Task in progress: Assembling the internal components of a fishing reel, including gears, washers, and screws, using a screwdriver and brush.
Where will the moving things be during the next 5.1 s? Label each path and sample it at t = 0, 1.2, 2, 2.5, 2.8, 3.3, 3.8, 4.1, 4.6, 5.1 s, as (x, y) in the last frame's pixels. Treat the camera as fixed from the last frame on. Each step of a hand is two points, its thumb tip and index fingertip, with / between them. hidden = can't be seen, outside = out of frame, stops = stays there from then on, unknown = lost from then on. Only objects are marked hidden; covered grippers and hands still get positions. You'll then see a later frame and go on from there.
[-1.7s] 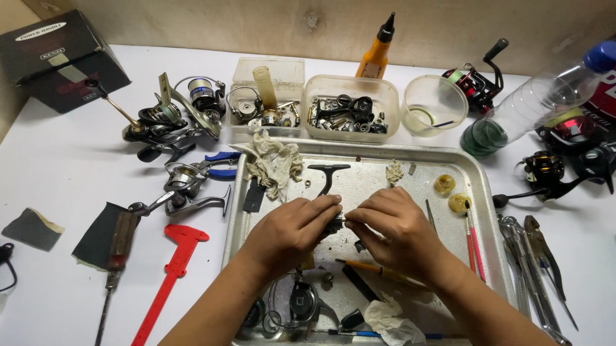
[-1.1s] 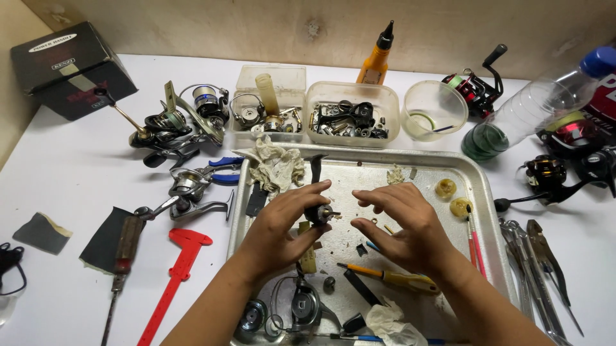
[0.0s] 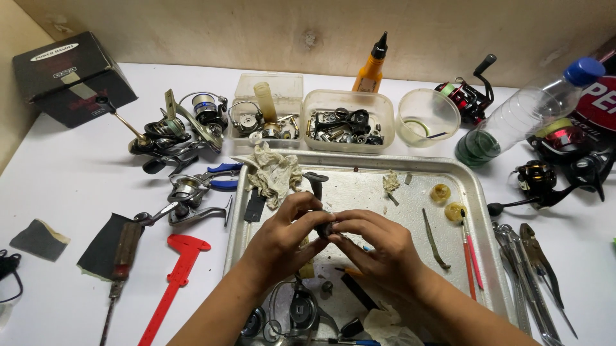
dark green fishing reel body: (323, 225) (322, 224) (295, 192) (283, 197) (288, 205) (297, 204) (298, 205) (305, 213) (338, 239) (358, 243)
left hand: (329, 237)/(329, 215) (327, 241)/(332, 210) (304, 211)/(296, 176) (273, 210)/(277, 167) (275, 217)/(282, 168) (287, 222)/(300, 168) (289, 218)/(299, 169) (296, 226)/(307, 175) (329, 255)/(332, 189) (334, 242)/(333, 236)
right hand: (329, 240)/(334, 230) (334, 233)/(335, 227) (403, 198)/(407, 143) (384, 283)/(382, 267) (367, 264)/(364, 241) (434, 244)/(422, 218) (386, 252)/(381, 246) (349, 232)/(344, 215) (340, 216)/(332, 229) (356, 218)/(356, 232)

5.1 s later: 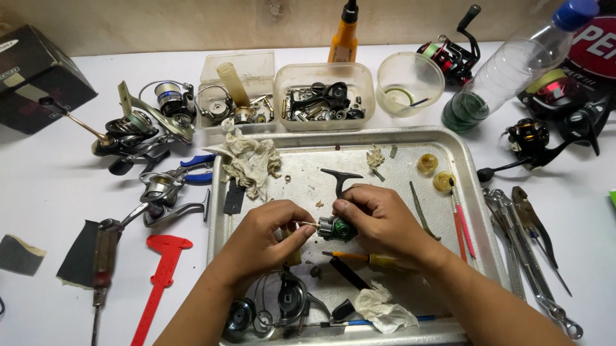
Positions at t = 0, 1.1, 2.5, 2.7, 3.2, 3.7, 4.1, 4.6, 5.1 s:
dark green fishing reel body: (341, 227) (340, 231) (336, 230) (337, 228) (336, 228) (353, 203) (359, 192) (354, 192) (350, 199)
small metal pinion gear: hidden hidden hidden hidden hidden (302, 200) (290, 197) (296, 211) hidden
left hand: (315, 229)/(315, 223) (315, 231)/(315, 230) (313, 224)/(312, 230) (314, 223)/(313, 231) (313, 223)/(311, 226) (292, 201)/(293, 202) (280, 198)/(280, 199) (287, 210)/(286, 208) (297, 211)/(302, 197)
right hand: (337, 202)/(339, 215) (333, 204)/(333, 217) (334, 206)/(336, 217) (337, 204)/(336, 218) (334, 203)/(337, 216) (355, 176)/(359, 195) (365, 167)/(353, 169) (363, 171)/(349, 165) (358, 176)/(343, 171)

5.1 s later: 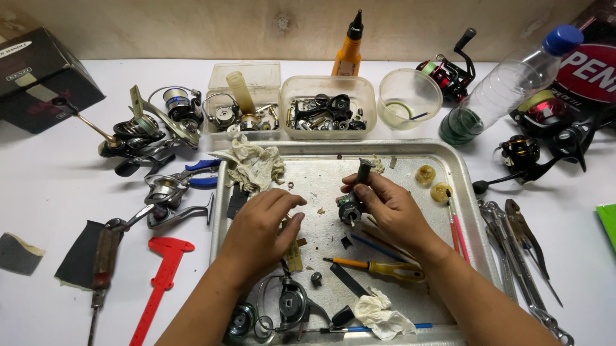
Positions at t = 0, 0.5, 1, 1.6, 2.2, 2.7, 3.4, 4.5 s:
dark green fishing reel body: (351, 207) (331, 236) (332, 233) (331, 233) (311, 216) (318, 246) (304, 219) (292, 202)
light blue thin brush: (378, 249) (378, 249) (378, 249) (378, 249) (378, 249) (378, 249) (378, 249) (369, 224)
left hand: (300, 217)/(305, 203) (331, 262)/(335, 236) (332, 254)/(343, 244) (328, 251)/(345, 244) (315, 233)/(321, 198) (313, 243)/(338, 235) (296, 218)/(316, 204) (291, 212)/(299, 186)
right hand: (360, 185)/(346, 179) (330, 217)/(319, 214) (331, 216)/(320, 213) (334, 213)/(324, 212) (336, 212)/(323, 209) (331, 215)/(322, 218) (385, 185)/(383, 156) (375, 235)/(377, 231)

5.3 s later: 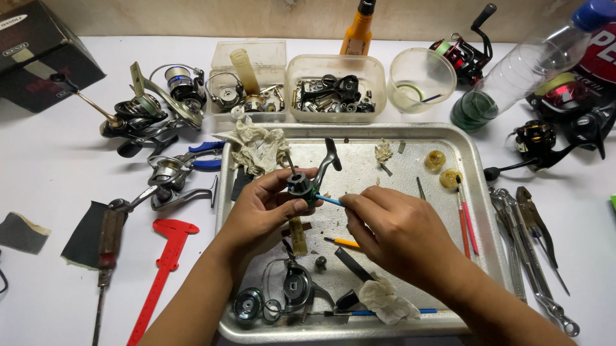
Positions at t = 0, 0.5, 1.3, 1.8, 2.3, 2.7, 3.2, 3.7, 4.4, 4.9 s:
dark green fishing reel body: (304, 190) (302, 190) (308, 197) (310, 203) (310, 199) (312, 197) (299, 185) (297, 174) (336, 175) (309, 164)
light blue thin brush: (335, 202) (331, 200) (331, 204) (332, 209) (356, 209) (356, 210) (374, 189) (377, 207) stops
left hand: (306, 205)/(312, 174) (306, 204)/(311, 174) (307, 207)/(318, 187) (305, 210)/(320, 192) (309, 209)/(319, 188) (316, 213)/(323, 187) (307, 203)/(306, 176) (305, 198)/(294, 170) (316, 166)/(327, 145) (317, 179)/(322, 149)
right hand: (350, 209)/(345, 204) (348, 207)/(341, 201) (354, 204)/(341, 199) (348, 208)/(340, 205) (361, 212)/(342, 204) (363, 219)/(350, 213) (384, 198)/(376, 188) (397, 188)/(395, 144) (352, 169)/(335, 162) (378, 247)/(375, 235)

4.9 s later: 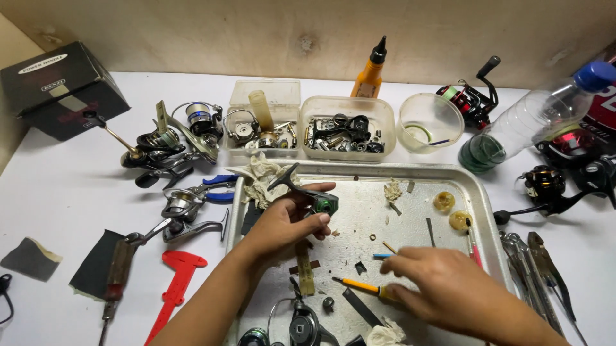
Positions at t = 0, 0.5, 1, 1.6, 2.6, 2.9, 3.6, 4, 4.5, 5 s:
dark green fishing reel body: (321, 203) (302, 194) (303, 196) (305, 198) (306, 198) stops
yellow and orange screwdriver: (382, 292) (384, 283) (379, 223) (375, 226) (375, 227) (375, 228) (377, 231) (374, 226) stops
left hand: (328, 219)/(334, 188) (301, 193)/(310, 189) (301, 195)/(309, 185) (304, 196)/(311, 187) (305, 195)/(313, 188) (306, 200)/(312, 187) (313, 205)/(320, 193) (313, 200)/(319, 190) (316, 203)/(319, 186) (313, 202)/(318, 183)
right hand: (388, 290)/(385, 277) (400, 300)/(394, 285) (384, 236)/(375, 216) (379, 239)/(372, 218) (379, 242)/(373, 220) (378, 242)/(373, 221) (378, 239)/(376, 228) (381, 234)/(371, 220) (386, 231)/(369, 216) (381, 242)/(379, 207)

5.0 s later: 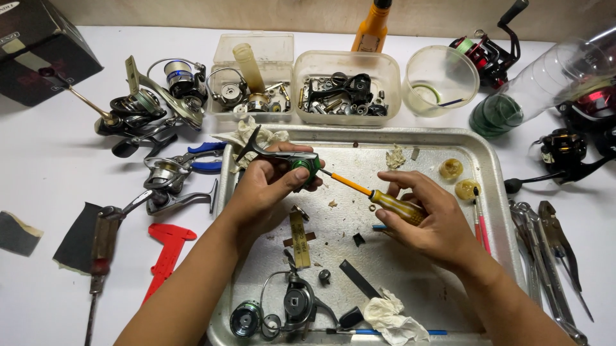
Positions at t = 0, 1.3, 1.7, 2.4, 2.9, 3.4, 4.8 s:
yellow and orange screwdriver: (376, 196) (377, 201) (377, 201) (375, 200) (373, 202) (373, 205) (390, 192)
right hand: (381, 215)/(379, 177) (389, 207)/(375, 177) (392, 203)/(375, 175) (378, 219)/(376, 180) (385, 205)/(366, 184) (375, 209)/(364, 196) (365, 195)/(356, 189)

